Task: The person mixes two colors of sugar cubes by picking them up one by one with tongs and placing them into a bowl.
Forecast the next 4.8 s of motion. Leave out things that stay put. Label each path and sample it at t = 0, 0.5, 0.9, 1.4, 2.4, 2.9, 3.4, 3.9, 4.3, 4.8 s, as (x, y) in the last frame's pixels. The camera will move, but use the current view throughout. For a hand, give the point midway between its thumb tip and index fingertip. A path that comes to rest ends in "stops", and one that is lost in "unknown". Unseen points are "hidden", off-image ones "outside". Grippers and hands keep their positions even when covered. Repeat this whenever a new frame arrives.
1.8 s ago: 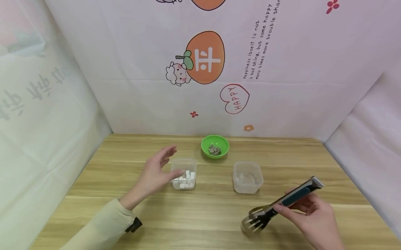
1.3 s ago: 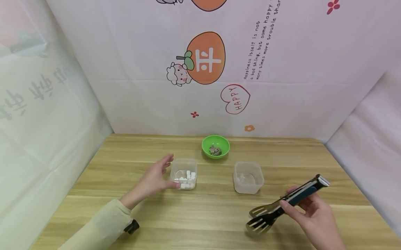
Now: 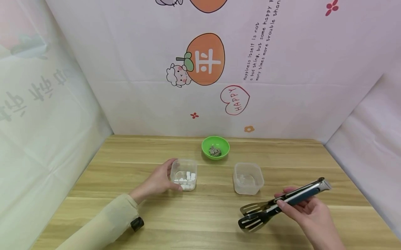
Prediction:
metal tongs with teal grip: (285, 203) (283, 201) (279, 195) (267, 175) (217, 143) (201, 145) (195, 149) (193, 152) stops
right hand: (284, 196) (285, 192) (279, 187) (268, 170) (218, 141) (201, 144) (196, 148) stops

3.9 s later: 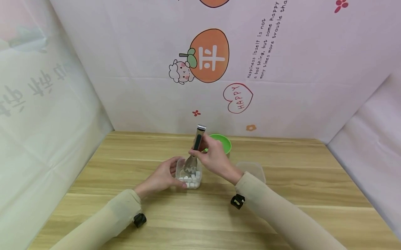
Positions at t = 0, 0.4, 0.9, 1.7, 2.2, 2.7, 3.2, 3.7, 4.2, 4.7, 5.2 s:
metal tongs with teal grip: (195, 151) (195, 151) (197, 151) (199, 150) (201, 147) (218, 133) (235, 123) (236, 122) (236, 120) (224, 125) (203, 142)
right hand: (195, 149) (195, 149) (197, 149) (200, 148) (202, 144) (219, 130) (236, 116) (238, 117) (238, 115) (225, 121) (203, 141)

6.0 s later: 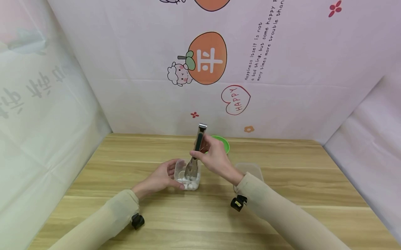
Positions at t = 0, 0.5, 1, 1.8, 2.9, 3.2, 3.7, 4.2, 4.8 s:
metal tongs with teal grip: (196, 151) (196, 148) (196, 149) (195, 151) (212, 135) (225, 127) (231, 126) (228, 128) (230, 126)
right hand: (197, 150) (197, 147) (197, 148) (196, 149) (214, 133) (227, 124) (234, 120) (230, 124) (232, 121)

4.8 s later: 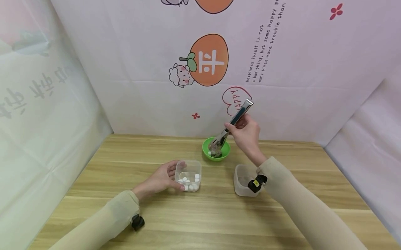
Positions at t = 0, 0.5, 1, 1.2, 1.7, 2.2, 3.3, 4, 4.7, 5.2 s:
metal tongs with teal grip: (231, 127) (218, 131) (200, 145) (196, 149) (195, 154) (194, 155) (196, 154) (209, 141) (235, 128) (240, 125)
right hand: (233, 122) (218, 128) (200, 143) (196, 147) (194, 152) (193, 153) (197, 151) (210, 137) (238, 121) (242, 120)

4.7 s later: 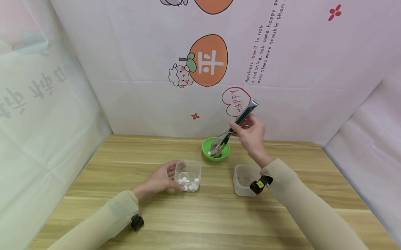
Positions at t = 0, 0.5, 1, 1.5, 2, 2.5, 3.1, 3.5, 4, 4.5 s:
metal tongs with teal grip: (234, 128) (239, 125) (240, 125) (231, 128) (213, 136) (199, 148) (195, 154) (193, 153) stops
right hand: (237, 121) (241, 120) (243, 121) (233, 122) (213, 133) (199, 147) (195, 152) stops

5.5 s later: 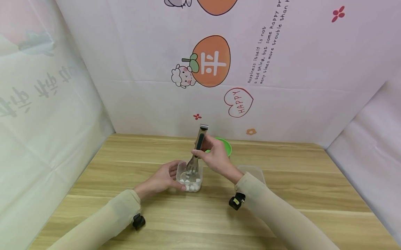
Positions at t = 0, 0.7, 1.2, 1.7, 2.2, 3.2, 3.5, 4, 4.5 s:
metal tongs with teal grip: (197, 150) (197, 151) (198, 151) (206, 143) (222, 130) (236, 128) (237, 129) (231, 129) (213, 140)
right hand: (197, 148) (197, 150) (198, 149) (206, 140) (223, 126) (238, 125) (240, 124) (233, 125) (216, 138)

